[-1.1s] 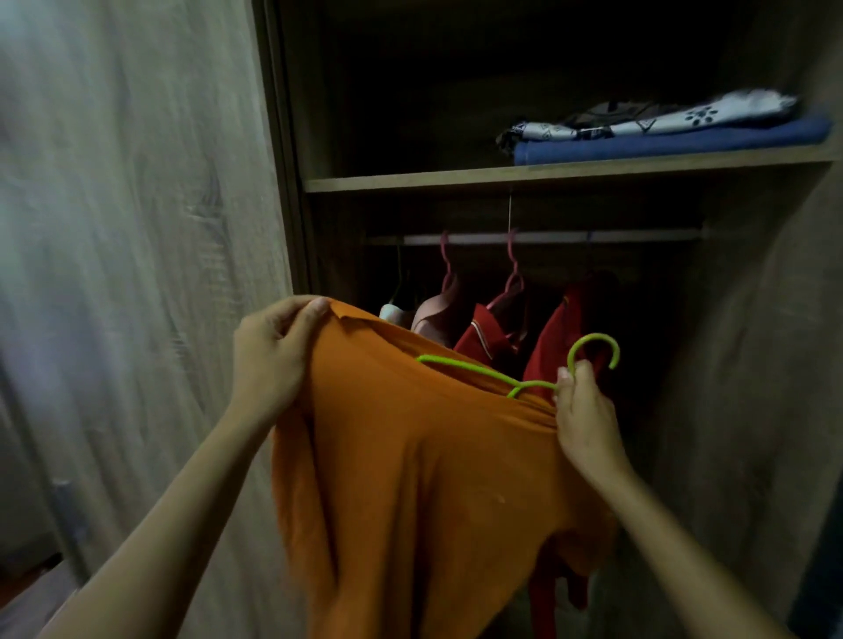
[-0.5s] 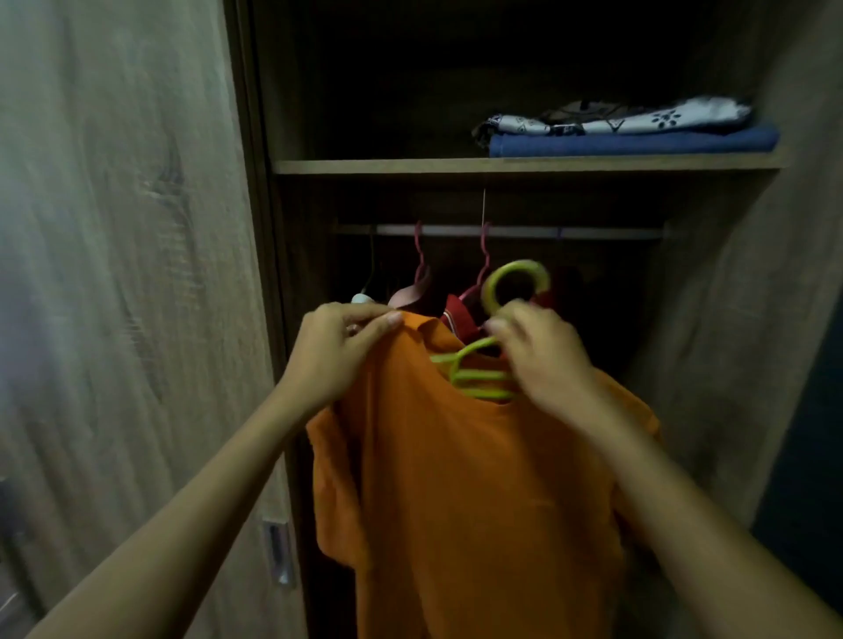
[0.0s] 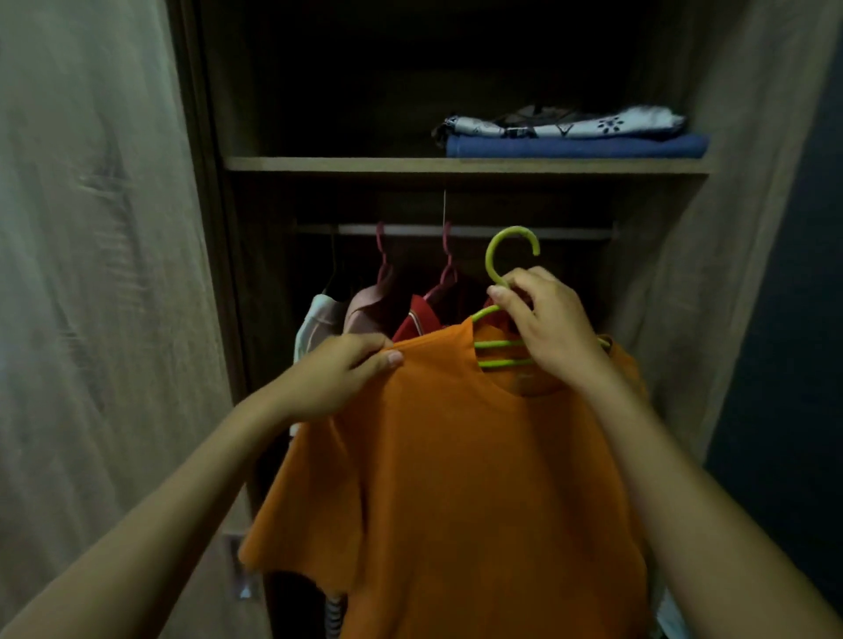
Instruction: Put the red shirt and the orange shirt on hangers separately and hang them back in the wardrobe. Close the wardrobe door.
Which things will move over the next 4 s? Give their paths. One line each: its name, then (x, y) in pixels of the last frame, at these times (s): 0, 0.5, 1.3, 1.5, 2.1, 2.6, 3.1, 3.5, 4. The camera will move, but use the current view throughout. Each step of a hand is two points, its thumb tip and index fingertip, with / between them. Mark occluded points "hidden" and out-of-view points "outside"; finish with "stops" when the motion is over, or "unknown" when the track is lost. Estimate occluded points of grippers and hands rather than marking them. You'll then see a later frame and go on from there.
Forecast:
orange T-shirt: (481, 507) (495, 470) (592, 386) (589, 368) (596, 446) (336, 398) stops
lime green plastic hanger: (501, 306) (530, 293) (589, 273) (581, 261) (577, 278) stops
wooden sliding wardrobe door: (99, 310) (99, 310) (99, 310) (99, 310) (99, 310) (99, 310) outside outside (38, 331)
left hand: (403, 350)/(403, 369) (426, 351)/(430, 378) (500, 314)/(494, 274) (489, 332)/(500, 279) (495, 348)/(508, 293) (415, 352)/(401, 296) (180, 350)/(170, 303) (185, 349)/(175, 300) (249, 350)/(244, 302)
right hand: (494, 285)/(493, 296) (499, 368)/(511, 361) (594, 315)/(606, 275) (586, 298)/(585, 272) (583, 337)/(597, 290) (489, 366)/(512, 320) (195, 466)/(218, 415) (205, 444)/(227, 410) (266, 443)/(295, 420)

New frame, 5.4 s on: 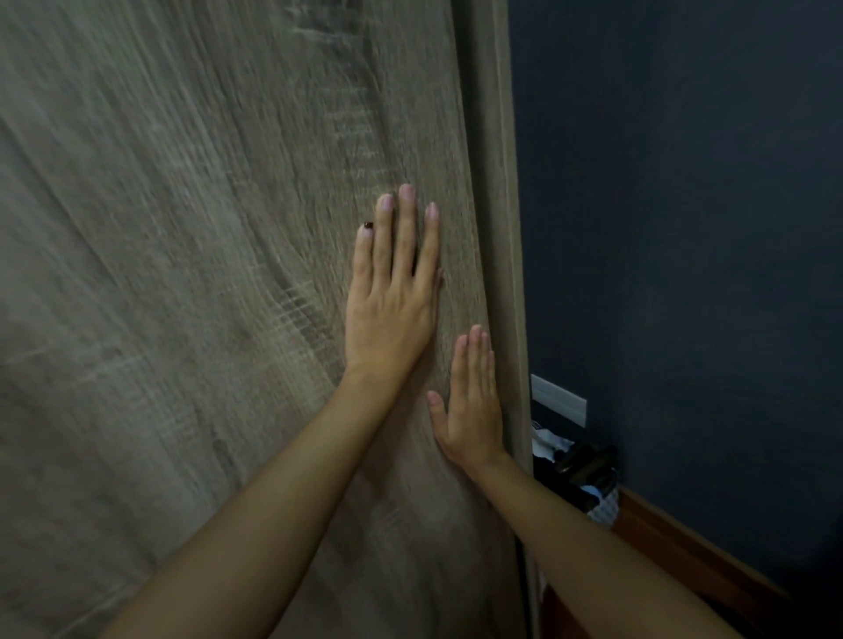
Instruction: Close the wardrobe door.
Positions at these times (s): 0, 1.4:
wooden sliding wardrobe door: (250, 303) (253, 344)
left hand: (439, 264)/(428, 204) (443, 274)/(454, 207)
right hand: (431, 379)/(468, 330) (464, 390)/(480, 330)

